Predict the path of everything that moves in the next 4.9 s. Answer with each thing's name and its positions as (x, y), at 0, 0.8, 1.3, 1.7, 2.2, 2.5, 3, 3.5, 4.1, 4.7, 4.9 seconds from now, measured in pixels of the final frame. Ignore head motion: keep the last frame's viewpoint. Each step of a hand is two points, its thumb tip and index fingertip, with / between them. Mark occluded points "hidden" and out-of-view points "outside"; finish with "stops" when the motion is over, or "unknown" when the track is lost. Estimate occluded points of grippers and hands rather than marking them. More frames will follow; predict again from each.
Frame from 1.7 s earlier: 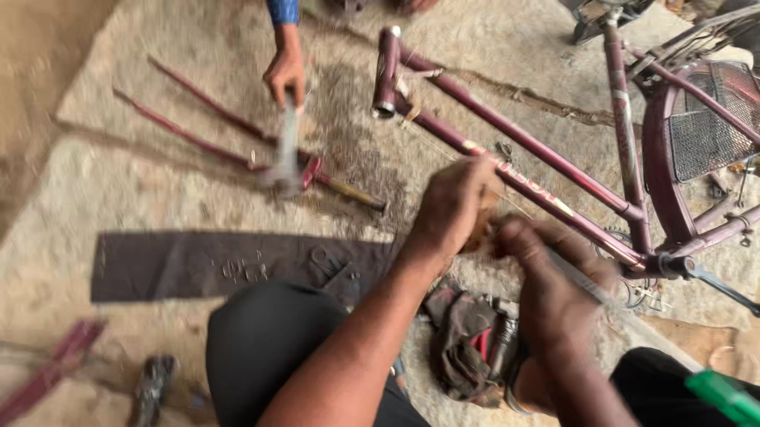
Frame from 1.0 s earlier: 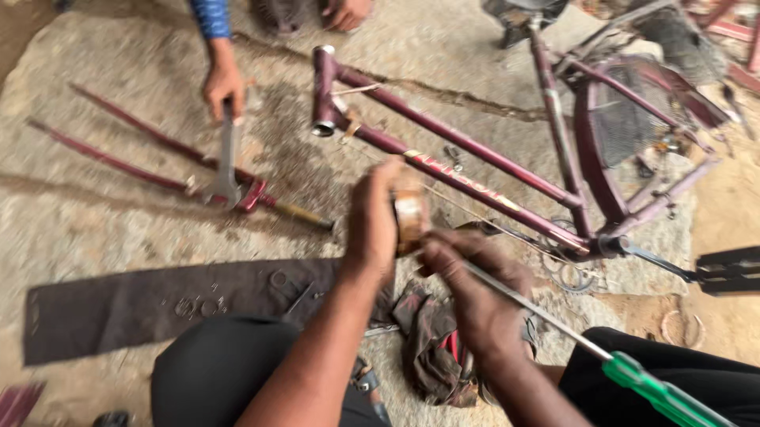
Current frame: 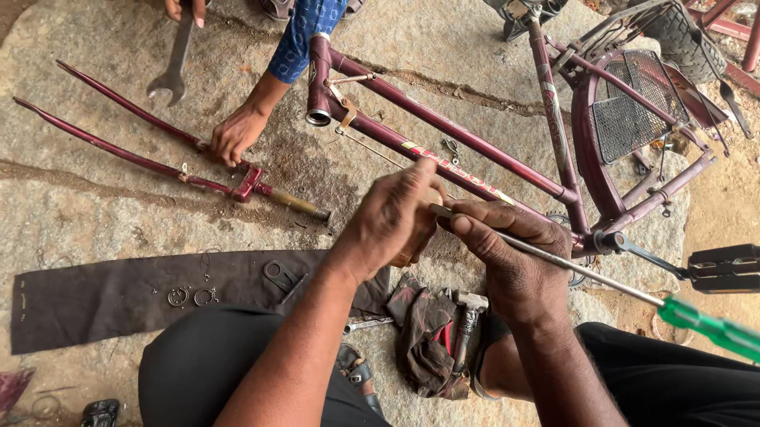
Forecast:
long screwdriver with green handle: (617, 286) (601, 324) (613, 262) (608, 268) (609, 255) (610, 257) (613, 257) (607, 284) stops
small rusty brown metal casing: (419, 231) (422, 219) (412, 215) (424, 225) (418, 221) (422, 224) (409, 221) (407, 210) (412, 210) (407, 210) (416, 210)
left hand: (422, 165)/(442, 206) (420, 161)/(438, 197) (409, 161)/(432, 203) (411, 168)/(428, 205) (416, 176)/(425, 213) (421, 184)/(428, 215) (406, 172)/(422, 213) (402, 155)/(425, 205) (401, 161)/(424, 204) (398, 159)/(421, 211) (398, 163)/(419, 208)
right hand: (461, 228)/(461, 211) (439, 232)/(442, 220) (459, 225)/(455, 213) (454, 227)/(453, 216) (461, 225)/(455, 214) (455, 228)/(453, 220) (463, 225)/(458, 214) (443, 239)/(443, 224) (441, 231)/(442, 221) (441, 230)/(442, 215) (441, 229)/(441, 223)

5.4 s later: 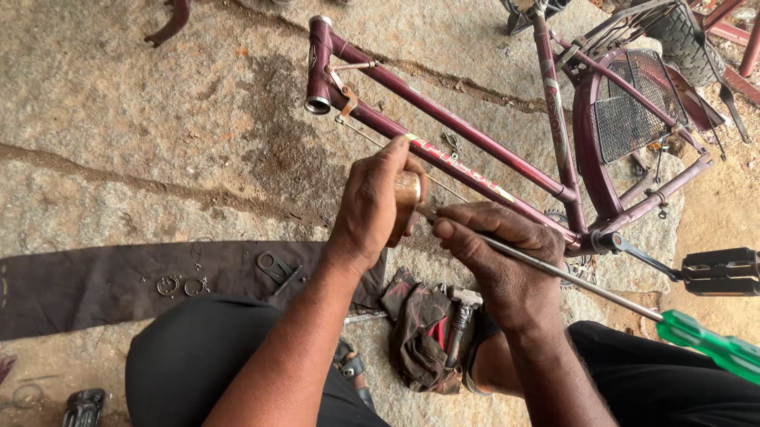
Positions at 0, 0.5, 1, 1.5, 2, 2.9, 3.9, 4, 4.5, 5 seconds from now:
long screwdriver with green handle: (617, 300) (608, 310) (637, 290) (642, 283) (613, 310) (615, 311) (602, 320) (622, 320) (589, 311) (603, 300)
small rusty brown metal casing: (406, 199) (421, 204) (416, 204) (397, 198) (410, 214) (404, 218) (403, 248) (401, 225) (412, 242) (412, 238)
left hand: (392, 144)/(417, 194) (401, 149)/(426, 195) (402, 150)/(417, 194) (386, 148)/(410, 194) (393, 148)/(420, 199) (384, 148)/(425, 196) (392, 159)/(415, 195) (378, 152)/(413, 204) (394, 151)/(430, 202) (391, 155)/(421, 211)
right hand: (445, 234)/(446, 218) (440, 228)/(442, 222) (454, 221)/(452, 219) (457, 218)/(454, 209) (439, 222)/(437, 210) (439, 229)/(440, 215) (432, 233)/(428, 221) (444, 232)/(444, 217) (430, 226)/(431, 223) (443, 222)/(443, 217)

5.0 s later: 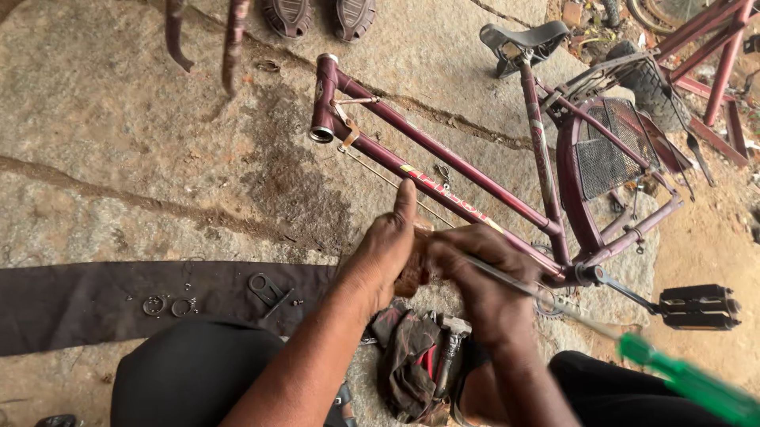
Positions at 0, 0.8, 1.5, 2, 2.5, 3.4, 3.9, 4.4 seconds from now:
long screwdriver with green handle: (594, 325) (631, 311) (586, 310) (590, 313) (590, 315) (587, 327) (613, 303) (600, 269)
small rusty brown metal casing: (412, 261) (404, 238) (401, 248) (414, 250) (411, 254) (413, 240) (433, 235) (413, 221)
left hand: (395, 181)/(421, 235) (389, 166)/(409, 209) (403, 177)/(408, 225) (407, 177)/(405, 233) (406, 177)/(411, 214) (400, 173)/(418, 232) (421, 187)/(427, 237) (397, 165)/(433, 205)
right hand: (444, 246)/(443, 242) (458, 239)/(457, 237) (435, 262)/(429, 257) (442, 247)/(443, 231) (440, 246)/(442, 230) (438, 249)/(436, 243) (454, 251)/(454, 237) (483, 232)/(467, 227)

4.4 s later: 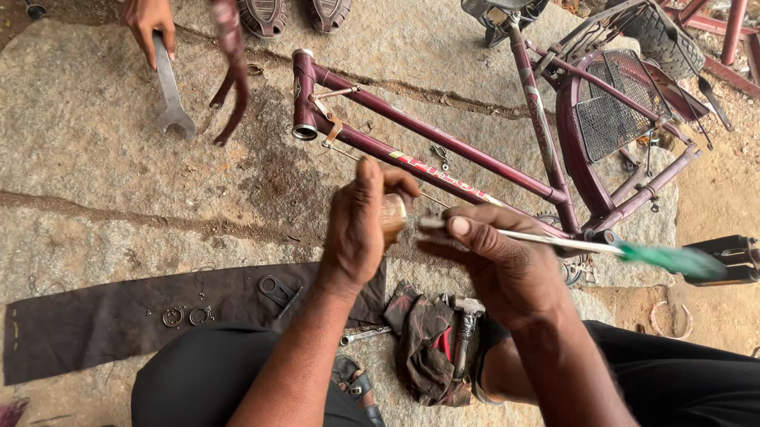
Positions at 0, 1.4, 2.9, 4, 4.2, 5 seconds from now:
long screwdriver with green handle: (584, 246) (549, 317) (490, 358) (486, 388) (492, 395) (503, 388)
small rusty brown metal casing: (391, 216) (377, 215) (362, 220) (398, 238) (402, 237) (424, 239)
left hand: (363, 162)/(413, 197) (328, 164)/(378, 180) (316, 174)/(373, 184) (372, 179)/(404, 205) (376, 174)/(413, 205) (386, 161)/(435, 205)
right hand: (461, 220)/(446, 216) (392, 257)/(394, 242) (419, 244)/(414, 223) (411, 277)/(414, 236) (418, 278)/(421, 233) (436, 264)/(434, 254)

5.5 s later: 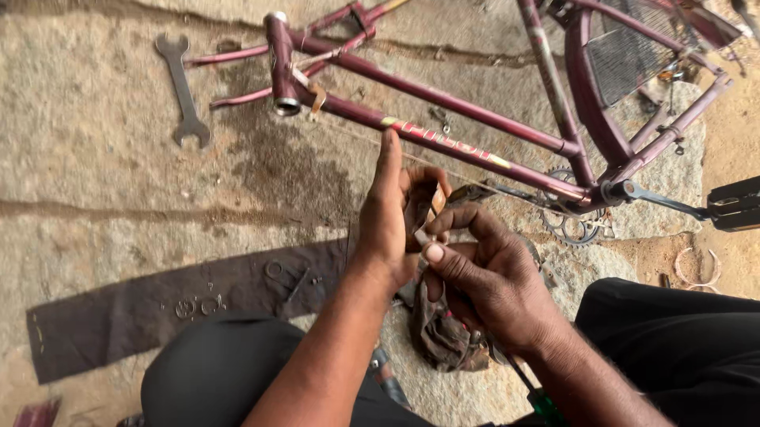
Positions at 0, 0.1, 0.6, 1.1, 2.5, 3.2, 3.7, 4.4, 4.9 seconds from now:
long screwdriver with green handle: (513, 364) (513, 372) (513, 366) (513, 371) (512, 372) (501, 374) (503, 374) (493, 376) (500, 321)
small rusty brown metal casing: (424, 213) (410, 212) (427, 214) (423, 219) (424, 220) (400, 214) stops
left hand: (373, 139)/(432, 187) (367, 141)/(426, 183) (372, 139)/(430, 186) (366, 137)/(445, 185) (364, 131)/(442, 192) (348, 136)/(423, 181) (338, 131)/(434, 170) (320, 142)/(426, 159) (318, 139)/(429, 160)

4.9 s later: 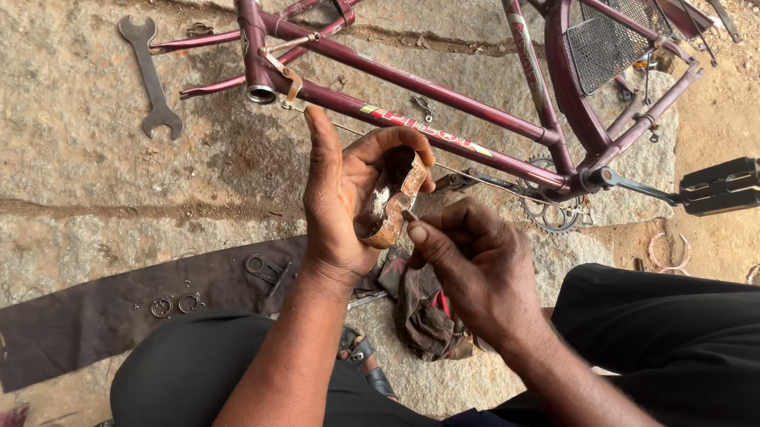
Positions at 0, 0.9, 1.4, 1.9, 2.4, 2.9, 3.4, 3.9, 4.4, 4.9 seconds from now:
long screwdriver with green handle: (487, 311) (511, 281) (516, 302) (513, 305) (492, 301) (494, 305) (510, 304) stops
left hand: (301, 118)/(419, 143) (309, 122)/(421, 162) (306, 121)/(422, 165) (305, 111)/(425, 156) (295, 119)/(412, 146) (282, 112)/(401, 150) (314, 121)/(423, 159) (321, 114)/(430, 164) (318, 115)/(423, 166) (325, 114)/(432, 177)
right hand: (418, 237)/(420, 235) (431, 224)/(431, 210) (417, 234)/(414, 213) (418, 231)/(417, 217) (409, 241)/(409, 231) (404, 257)/(401, 233) (409, 246)/(414, 230) (412, 241)/(419, 227) (407, 245)/(411, 236) (415, 240)/(418, 228)

